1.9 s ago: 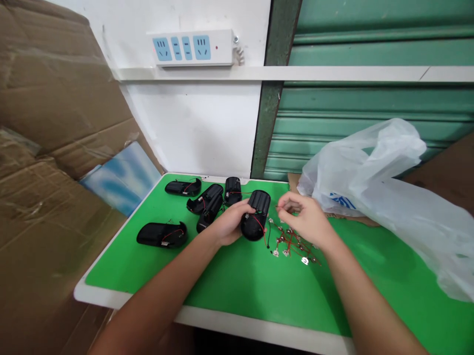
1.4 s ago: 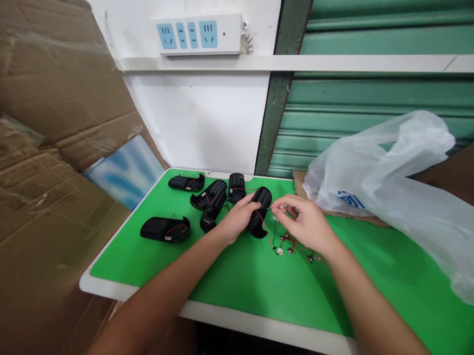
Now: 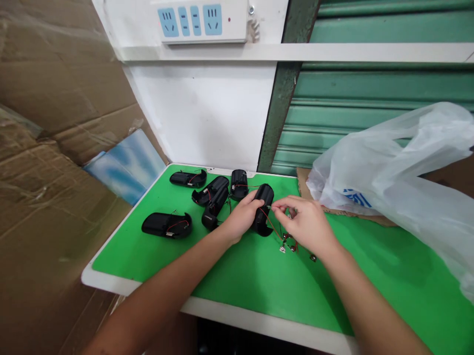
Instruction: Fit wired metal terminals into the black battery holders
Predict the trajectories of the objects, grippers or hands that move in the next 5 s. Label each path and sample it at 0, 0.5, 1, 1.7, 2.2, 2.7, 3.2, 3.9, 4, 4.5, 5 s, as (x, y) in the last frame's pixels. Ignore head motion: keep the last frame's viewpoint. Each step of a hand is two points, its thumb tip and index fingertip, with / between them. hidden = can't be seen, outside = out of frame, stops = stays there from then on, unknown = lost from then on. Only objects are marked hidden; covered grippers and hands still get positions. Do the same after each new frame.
black battery holder with wires: (262, 209) (263, 208) (261, 207) (264, 213) (269, 218) (262, 213) (263, 215) (265, 209) stops
left hand: (265, 201)/(270, 191) (264, 201)/(269, 191) (263, 200)/(267, 189) (274, 212)/(272, 191) (278, 217)/(276, 187) (266, 209)/(271, 195) (264, 195)/(271, 189) (261, 192)/(274, 200) (261, 191)/(273, 201) (261, 190)/(269, 187) (264, 193)/(267, 182)
right hand: (277, 208)/(271, 210) (274, 208)/(271, 211) (271, 208)/(267, 210) (291, 203)/(280, 188) (276, 220)/(270, 181) (276, 204)/(269, 196) (274, 212)/(271, 216) (274, 206)/(271, 209) (274, 206)/(272, 209) (274, 209)/(271, 212) (273, 210)/(270, 214)

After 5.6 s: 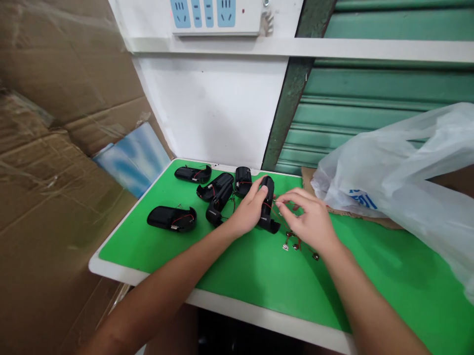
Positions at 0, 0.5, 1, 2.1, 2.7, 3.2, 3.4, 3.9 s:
black battery holder with wires: (267, 204) (268, 207) (268, 205) (273, 212) (270, 214) (270, 218) (270, 219) (277, 218)
left hand: (267, 186)/(270, 177) (270, 188)/(272, 179) (270, 189)/(272, 178) (283, 216)/(280, 181) (278, 217)/(282, 187) (279, 223)/(286, 197) (279, 224)/(284, 197) (279, 215)/(283, 185)
right hand: (281, 203)/(277, 206) (279, 206)/(277, 210) (278, 206)/(275, 209) (279, 214)/(276, 182) (276, 215)/(273, 187) (278, 222)/(271, 191) (278, 223)/(268, 192) (285, 214)/(278, 181)

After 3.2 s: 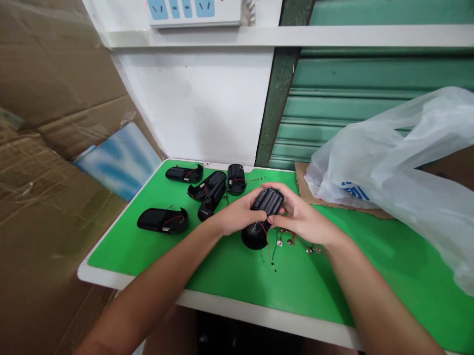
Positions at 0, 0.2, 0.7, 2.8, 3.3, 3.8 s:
left hand: (271, 220)/(278, 194) (271, 222)/(276, 194) (270, 213)/(274, 182) (270, 212)/(280, 216) (269, 223)/(267, 231) (271, 223)/(276, 211)
right hand: (269, 219)/(262, 188) (270, 220)/(259, 189) (276, 211)/(270, 177) unknown

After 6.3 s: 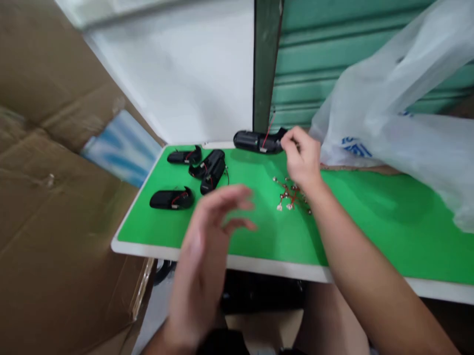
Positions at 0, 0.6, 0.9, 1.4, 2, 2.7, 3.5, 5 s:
black battery holder with wires: (259, 141) (262, 173) (251, 150) (274, 170) (255, 165) stops
left hand: (182, 233)/(223, 197) (258, 158)/(277, 168) (255, 145)/(250, 143) (263, 175)/(273, 151) (257, 151)/(259, 146) (242, 153)/(243, 144) (243, 150)/(250, 144) (246, 156)/(255, 144)
right hand: (284, 139)/(283, 148) (275, 153)/(265, 158) (277, 136)/(270, 135) (281, 150)/(276, 154) (259, 150)/(272, 149) (255, 160)/(246, 160) (255, 163)/(254, 143) (260, 164)/(259, 158)

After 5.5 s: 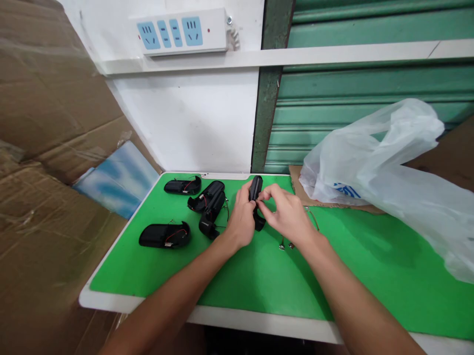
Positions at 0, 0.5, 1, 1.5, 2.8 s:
black battery holder with wires: (256, 202) (260, 198) (266, 204) stops
left hand: (253, 201)/(257, 182) (259, 196)/(258, 177) (267, 201)/(265, 177) (268, 204)/(266, 179) (264, 206)/(263, 181)
right hand: (263, 202)/(265, 203) (275, 192)/(275, 171) (270, 205)/(264, 174) (265, 207)/(263, 175) (263, 208)/(260, 179)

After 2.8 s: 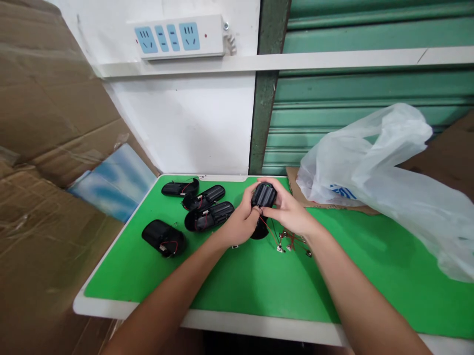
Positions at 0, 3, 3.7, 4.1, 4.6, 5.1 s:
black battery holder with wires: (261, 208) (268, 191) (247, 193) (250, 195) (250, 199) (254, 201)
left hand: (261, 208)/(261, 183) (231, 172)/(210, 148) (246, 184)/(246, 180) (249, 182)/(251, 183) (253, 190)/(252, 189) (257, 193)/(258, 192)
right hand: (260, 210)/(258, 181) (275, 183)/(275, 184) (283, 223)/(282, 224) (284, 211)/(278, 210) (278, 182)/(276, 179) (263, 191)/(264, 188)

